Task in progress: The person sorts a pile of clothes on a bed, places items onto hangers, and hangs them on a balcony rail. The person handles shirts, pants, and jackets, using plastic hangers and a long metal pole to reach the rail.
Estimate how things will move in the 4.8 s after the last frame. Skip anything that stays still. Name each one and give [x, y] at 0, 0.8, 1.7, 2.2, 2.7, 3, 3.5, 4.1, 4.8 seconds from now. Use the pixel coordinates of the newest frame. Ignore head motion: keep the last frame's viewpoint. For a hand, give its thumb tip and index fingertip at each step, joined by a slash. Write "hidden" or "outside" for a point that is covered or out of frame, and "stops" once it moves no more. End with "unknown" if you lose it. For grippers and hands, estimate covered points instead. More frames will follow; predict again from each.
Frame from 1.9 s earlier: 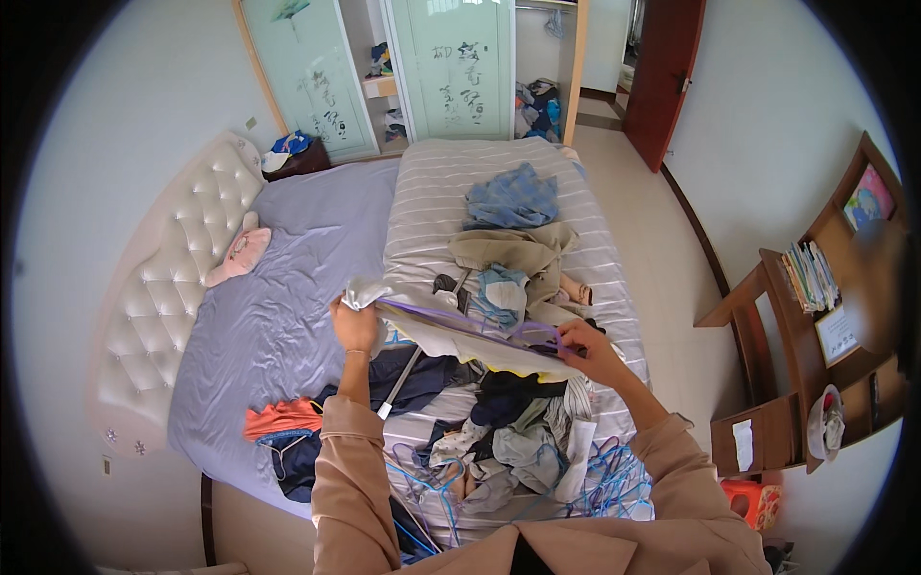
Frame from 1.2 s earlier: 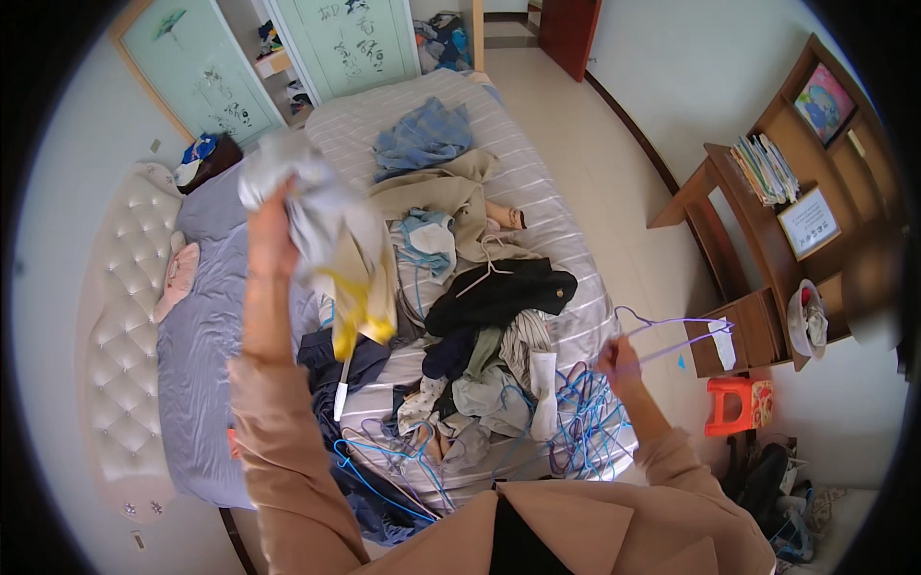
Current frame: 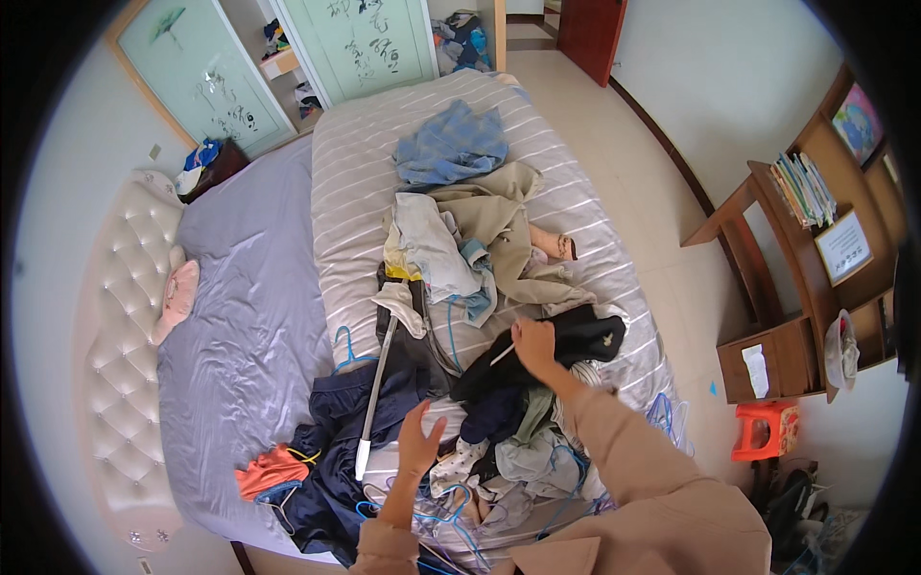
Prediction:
small black garment: [544, 349] [472, 432] [422, 203] stops
pale pink hanger: [511, 346] [738, 348] hidden hidden hidden hidden hidden hidden hidden
dark gray garment: [413, 333] [413, 333] [423, 342] [456, 433] [435, 488] [463, 440] hidden hidden hidden
blue hanger: [453, 328] [453, 328] [453, 328] [466, 418] [636, 476] [643, 481] hidden hidden hidden
bundle of striped, green and gray clothes: [547, 431] [547, 431] [547, 431] [547, 431] [547, 431] [547, 431] [517, 364] [493, 347] [509, 268]
left hand: [443, 420]/[427, 403] [378, 455]/[384, 466] [475, 374]/[465, 367] [472, 503]/[473, 490] [381, 480]/[385, 470] [511, 437]/[524, 400] [484, 343]/[497, 326] [465, 360]/[461, 319] [474, 314]/[443, 233]
right hand: [511, 328]/[519, 332] [682, 369]/[686, 377] [642, 454]/[652, 440] [450, 425]/[448, 440] [635, 470]/[625, 486] [667, 485]/[663, 482] [614, 497]/[621, 471] [571, 418]/[584, 389] [623, 474]/[624, 463]

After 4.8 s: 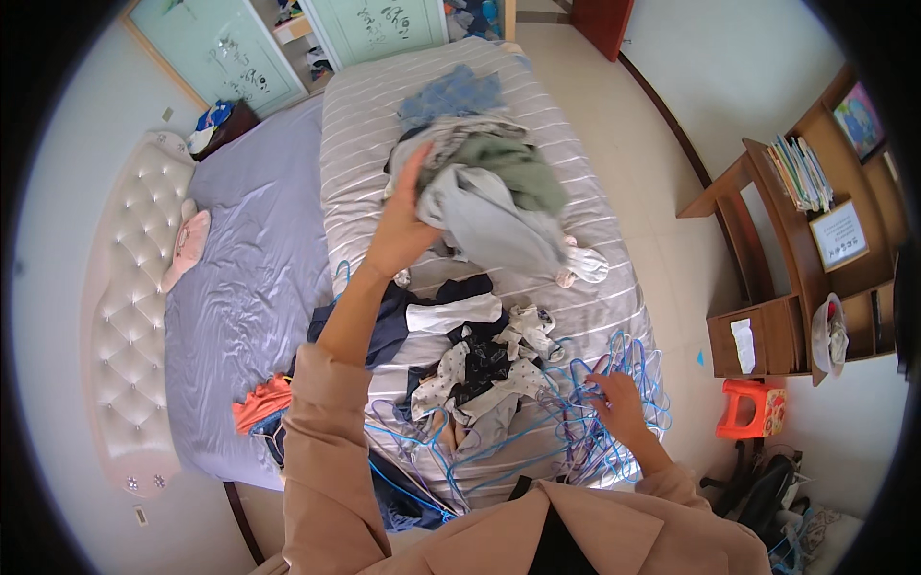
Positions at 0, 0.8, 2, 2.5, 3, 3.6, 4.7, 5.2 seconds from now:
bundle of striped, green and gray clothes: [489, 194] [540, 233] stops
navy trousers: [367, 323] [367, 323] [284, 441] [334, 392] [386, 389] hidden [350, 383] [370, 347]
blue hanger: [343, 277] [343, 277] [313, 319] [536, 47] [512, 345] hidden hidden hidden
navy jacket: [403, 496] [403, 496] [403, 496] [403, 496] [344, 457] [204, 468] [455, 200] [455, 200]
bunch of blue and purple hangers: [424, 453] [424, 453] [424, 453] [424, 453] [424, 453] [454, 492] [585, 410] [572, 407]
left hand: [449, 216]/[427, 151] [330, 344]/[308, 349] [220, 475]/[213, 465] [243, 387]/[254, 382] [370, 461]/[351, 470] [65, 447]/[52, 397] [254, 361]/[246, 340] unknown
right hand: [590, 400]/[591, 386] [630, 425]/[635, 419] [262, 365]/[277, 337] [603, 13]/[588, 20] [495, 397]/[501, 400] [451, 451]/[458, 438] [614, 415]/[612, 411] [617, 396]/[617, 387]

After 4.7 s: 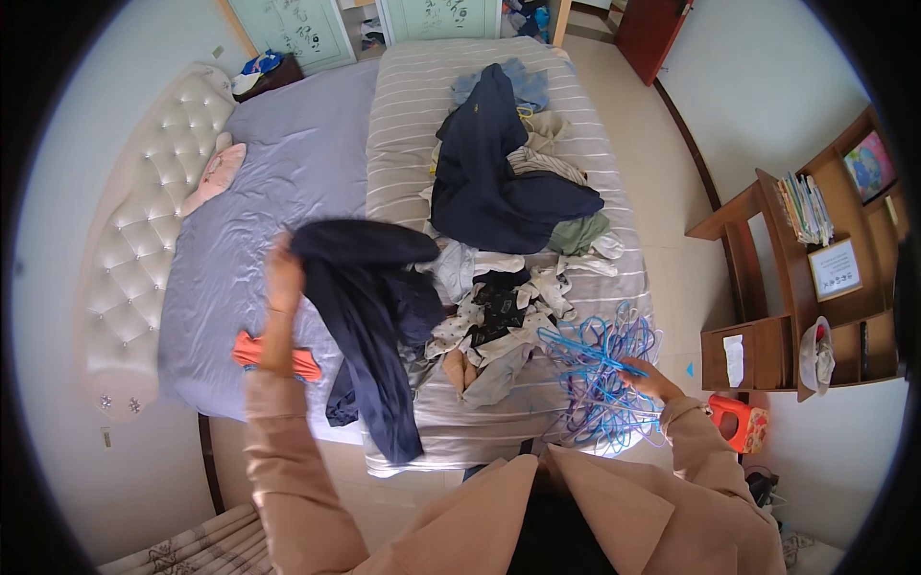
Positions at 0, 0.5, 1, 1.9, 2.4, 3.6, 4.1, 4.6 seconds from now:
navy trousers: [367, 309] [391, 279] [412, 253] stops
bunch of blue and purple hangers: [593, 359] [574, 368] [590, 353] stops
orange and blue garment: [276, 356] [276, 356] [276, 356] [281, 363] [482, 368] [534, 342] [452, 288] [461, 219]
gray hanger: [266, 381] [266, 381] [266, 381] [254, 370] [421, 340] [607, 383] [647, 305] [611, 357]
right hand: [616, 374]/[614, 371] [615, 367]/[615, 359] [626, 350]/[631, 324] [472, 395]/[469, 382] [425, 387]/[431, 389] [639, 407]/[657, 420] [644, 369]/[644, 376] [601, 374]/[604, 365]

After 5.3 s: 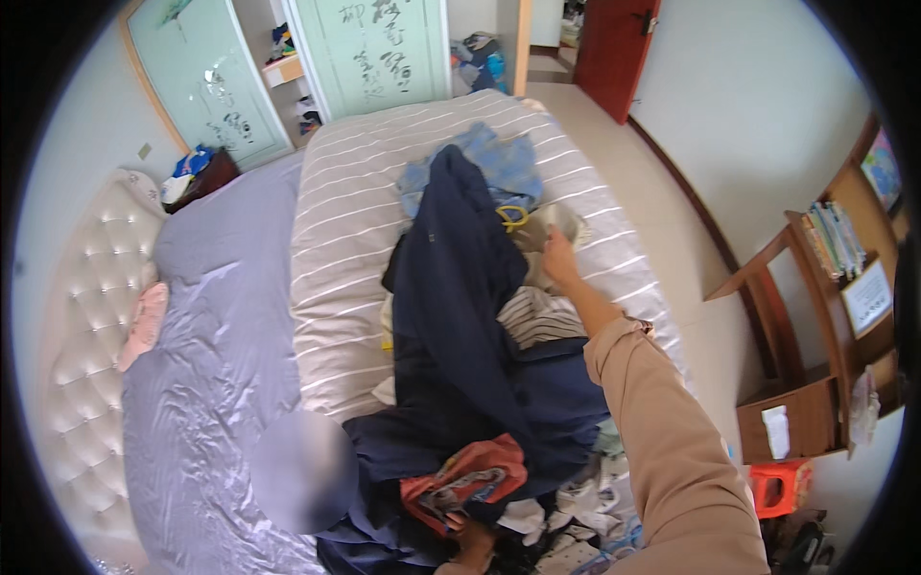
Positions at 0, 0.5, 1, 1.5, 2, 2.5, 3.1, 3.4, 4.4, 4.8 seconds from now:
navy jacket: [460, 316] [467, 314] [441, 504] [439, 547] [461, 484] [428, 551] stops
white hanger: hidden [499, 384] outside outside hidden hidden hidden hidden hidden hidden
left hand: [501, 530]/[456, 501] [497, 527]/[466, 503] outside outside outside/[304, 570] unknown
right hand: [542, 244]/[547, 229] [506, 422]/[511, 394] outside outside unknown

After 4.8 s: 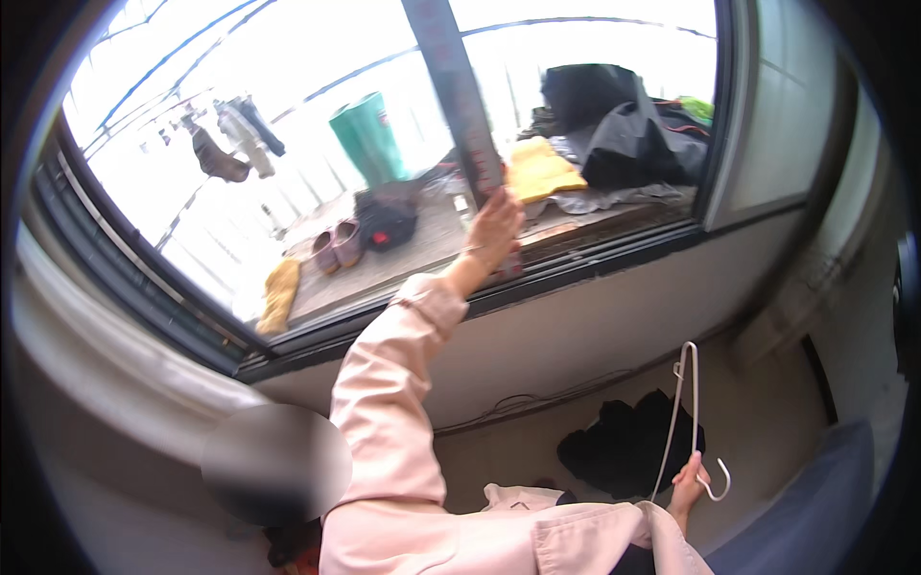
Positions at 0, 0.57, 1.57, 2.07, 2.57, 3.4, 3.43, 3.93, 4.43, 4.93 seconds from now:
white hanger: [688, 431] [675, 439] [665, 548] [690, 507] [656, 445] [402, 550] [399, 545] outside [426, 571] outside
sliding window pane: [463, 122] [354, 103] [393, 323] stops
black knit sweater: [626, 448] [626, 448] [636, 442] [666, 456] [534, 457] outside outside outside outside outside
left hand: [515, 245]/[515, 210] [449, 261]/[445, 226] [626, 448]/[618, 433] [653, 429]/[660, 411] outside/[136, 499] [181, 561]/[191, 542] [182, 560]/[191, 542] outside outside outside
right hand: [700, 453]/[682, 477] [689, 457]/[675, 483] [664, 564]/outside [679, 504]/[681, 507] [612, 504]/[645, 452] outside outside outside outside outside

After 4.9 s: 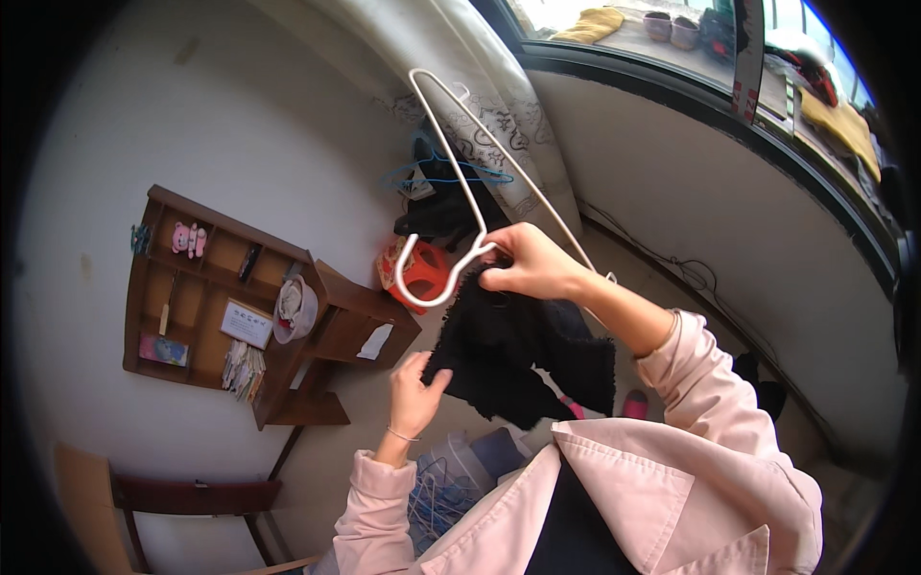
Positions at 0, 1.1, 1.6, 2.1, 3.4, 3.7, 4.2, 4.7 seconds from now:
white hanger: [489, 201] [602, 377] [518, 339] [497, 287] [437, 297] [375, 316] [389, 364] [420, 334]
black knit sweater: [515, 352] [479, 358] [492, 380] [525, 356] [473, 327] [448, 343] [431, 379] [477, 352]
left hand: [446, 377]/[436, 353] [422, 338]/[428, 322] [439, 374]/[432, 357] [442, 329]/[431, 329] [386, 357]/[382, 344] [361, 369]/[347, 360] [399, 435]/[348, 399] [402, 369]/[384, 367]
right hand: [485, 278]/[494, 269] [639, 398]/[629, 387] [512, 355]/[534, 351] [638, 315]/[666, 291] [461, 227]/[452, 205] [472, 272]/[428, 221] [468, 299]/[459, 288] [516, 294]/[519, 257]

